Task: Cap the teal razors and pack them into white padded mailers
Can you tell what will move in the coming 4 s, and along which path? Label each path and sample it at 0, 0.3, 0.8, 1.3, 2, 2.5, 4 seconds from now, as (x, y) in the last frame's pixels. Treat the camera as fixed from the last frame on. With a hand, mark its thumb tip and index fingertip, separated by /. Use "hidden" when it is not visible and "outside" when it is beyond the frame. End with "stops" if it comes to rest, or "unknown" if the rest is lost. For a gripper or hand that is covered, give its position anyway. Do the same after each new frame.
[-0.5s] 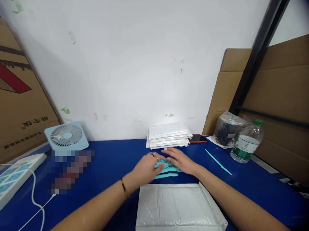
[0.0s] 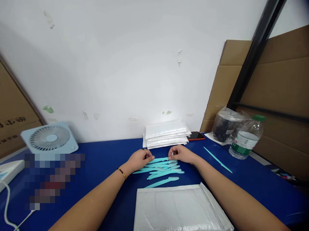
teal razor: (158, 160) (159, 155) (156, 151) (156, 151) (156, 151) (156, 151) hidden
teal razor: hidden hidden (158, 160) (157, 158) (156, 153) (156, 153) hidden
left hand: (154, 159)/(151, 160) (152, 155)/(149, 158) (154, 161)/(151, 162) (152, 158)/(150, 159) (155, 162)/(151, 163) (156, 163)/(154, 163) (153, 168)/(151, 165)
right hand: (169, 160)/(169, 159) (171, 155)/(172, 155) (166, 157)/(168, 157) (170, 157)/(172, 156) (173, 163)/(175, 161) (171, 164)/(173, 161) (163, 166)/(164, 163)

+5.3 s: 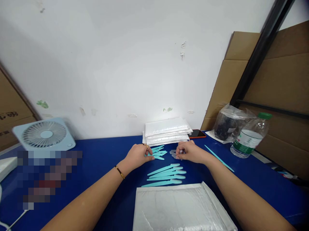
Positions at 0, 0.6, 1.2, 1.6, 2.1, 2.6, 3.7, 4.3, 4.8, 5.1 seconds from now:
teal razor: (164, 173) (164, 173) (164, 169) (158, 158) hidden hidden hidden hidden hidden hidden
teal razor: hidden hidden (166, 176) (166, 176) (161, 162) (162, 164) hidden hidden hidden hidden
teal razor: (162, 184) (162, 184) (162, 184) (162, 184) (162, 184) (162, 184) (165, 168) hidden hidden hidden
left hand: (154, 158)/(151, 156) (150, 157)/(147, 160) (157, 170)/(155, 171) (158, 170)/(155, 168) (150, 162)/(149, 166) (160, 176)/(156, 176) (159, 171)/(155, 166) (174, 192)/(169, 163) (153, 157)/(155, 152) (150, 154)/(154, 150)
right hand: (176, 158)/(178, 157) (178, 156)/(181, 156) (176, 170)/(178, 168) (183, 170)/(184, 167) (181, 162)/(183, 160) (179, 181)/(181, 177) (183, 161)/(184, 159) (182, 148)/(180, 148) (179, 151)/(178, 151) (175, 150)/(174, 151)

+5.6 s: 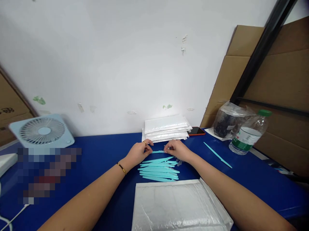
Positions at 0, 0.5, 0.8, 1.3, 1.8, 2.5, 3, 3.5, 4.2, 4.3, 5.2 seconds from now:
teal razor: (157, 152) (154, 145) (154, 145) (154, 145) (154, 145) hidden hidden hidden hidden hidden hidden
teal razor: (159, 160) (160, 159) (159, 155) (159, 146) (154, 147) hidden hidden hidden hidden hidden hidden
teal razor: hidden hidden hidden (156, 159) (156, 159) (159, 157) (158, 155) (157, 153) (159, 149) (159, 149) hidden
clear razor cap: (167, 147) (167, 147) (171, 148) (170, 141) hidden hidden hidden hidden hidden hidden hidden
clear razor cap: hidden hidden hidden hidden hidden (175, 145) (169, 152) (169, 152) (168, 149) (165, 149) hidden
left hand: (151, 151)/(153, 147) (157, 160)/(156, 159) (153, 154)/(152, 158) (152, 147)/(150, 151) (148, 148)/(149, 148) (156, 160)/(156, 157) (153, 155)/(151, 159) (151, 153)/(151, 158) (152, 148)/(153, 151) (152, 148)/(153, 151) (157, 164)/(155, 162)
right hand: (166, 151)/(165, 153) (169, 147)/(167, 147) (174, 148)/(171, 146) (172, 141)/(176, 140) (173, 146)/(173, 146) (176, 145)/(175, 142) (173, 151)/(173, 152) (173, 151)/(173, 152) (170, 148)/(170, 148) (168, 149)/(169, 149) (178, 153)/(177, 151)

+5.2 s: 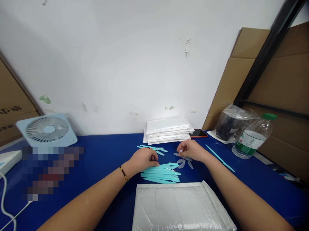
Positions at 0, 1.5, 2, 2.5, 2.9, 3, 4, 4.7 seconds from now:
teal razor: hidden (161, 166) (161, 166) (165, 165) (166, 163) (166, 163) (163, 158) hidden
clear razor cap: hidden (182, 161) (178, 160) (180, 162) (177, 160) (175, 160) hidden hidden
left hand: (158, 166)/(156, 163) (159, 162)/(157, 159) (157, 162)/(155, 162) (160, 166)/(159, 165) (160, 167)/(160, 167) (160, 166)/(160, 166) (157, 159)/(156, 160) (159, 163)/(158, 162)
right hand: (179, 155)/(178, 153) (181, 158)/(179, 157) (182, 161)/(179, 160) (184, 165)/(182, 162) (179, 159)/(177, 160) (179, 159)/(177, 160) (183, 159)/(182, 160) (191, 167)/(187, 164)

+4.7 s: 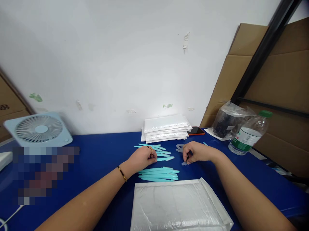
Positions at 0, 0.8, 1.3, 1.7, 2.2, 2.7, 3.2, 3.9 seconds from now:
teal razor: (157, 169) (162, 162) (162, 158) hidden hidden hidden hidden hidden
teal razor: hidden (160, 172) (160, 172) (165, 170) (165, 163) hidden hidden hidden
clear razor cap: (185, 163) (176, 160) hidden hidden hidden hidden hidden hidden
left hand: (157, 161)/(156, 160) (159, 163)/(156, 163) (157, 157)/(156, 159) (162, 173)/(160, 170) (159, 163)/(158, 164) (162, 176)/(160, 171) (161, 157)/(159, 158) (161, 152)/(159, 154)
right hand: (189, 164)/(185, 161) (179, 163)/(180, 162) (176, 152)/(175, 153) (182, 152)/(181, 153) (176, 166)/(178, 163) (192, 147)/(194, 148) (187, 151)/(184, 148) (170, 145)/(168, 144)

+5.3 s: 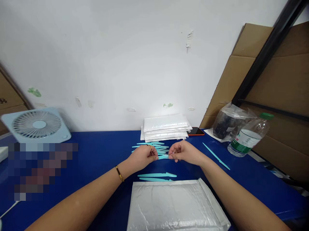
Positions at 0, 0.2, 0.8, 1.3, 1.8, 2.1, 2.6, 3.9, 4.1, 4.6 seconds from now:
teal razor: (157, 175) (157, 175) (161, 171) (161, 149) (162, 149) (162, 152) hidden hidden hidden hidden
teal razor: (156, 180) (156, 180) (156, 180) (156, 180) (156, 180) (156, 180) (162, 163) hidden hidden hidden
clear razor cap: hidden hidden hidden (181, 141) (172, 147) hidden hidden hidden hidden hidden
left hand: (158, 158)/(156, 159) (156, 154)/(156, 150) (159, 174)/(157, 171) (157, 153)/(156, 154) (158, 153)/(156, 154) (157, 154)/(156, 152) (158, 166)/(157, 165) (153, 163)/(148, 145) (155, 160)/(154, 152) (154, 164)/(155, 157)
right hand: (169, 159)/(169, 158) (178, 144)/(177, 144) (188, 150)/(184, 148) (181, 142)/(182, 141) (176, 150)/(175, 148) (181, 143)/(178, 141) (184, 147)/(180, 146) (170, 161)/(167, 144) (169, 158)/(167, 144) (168, 162)/(164, 152)

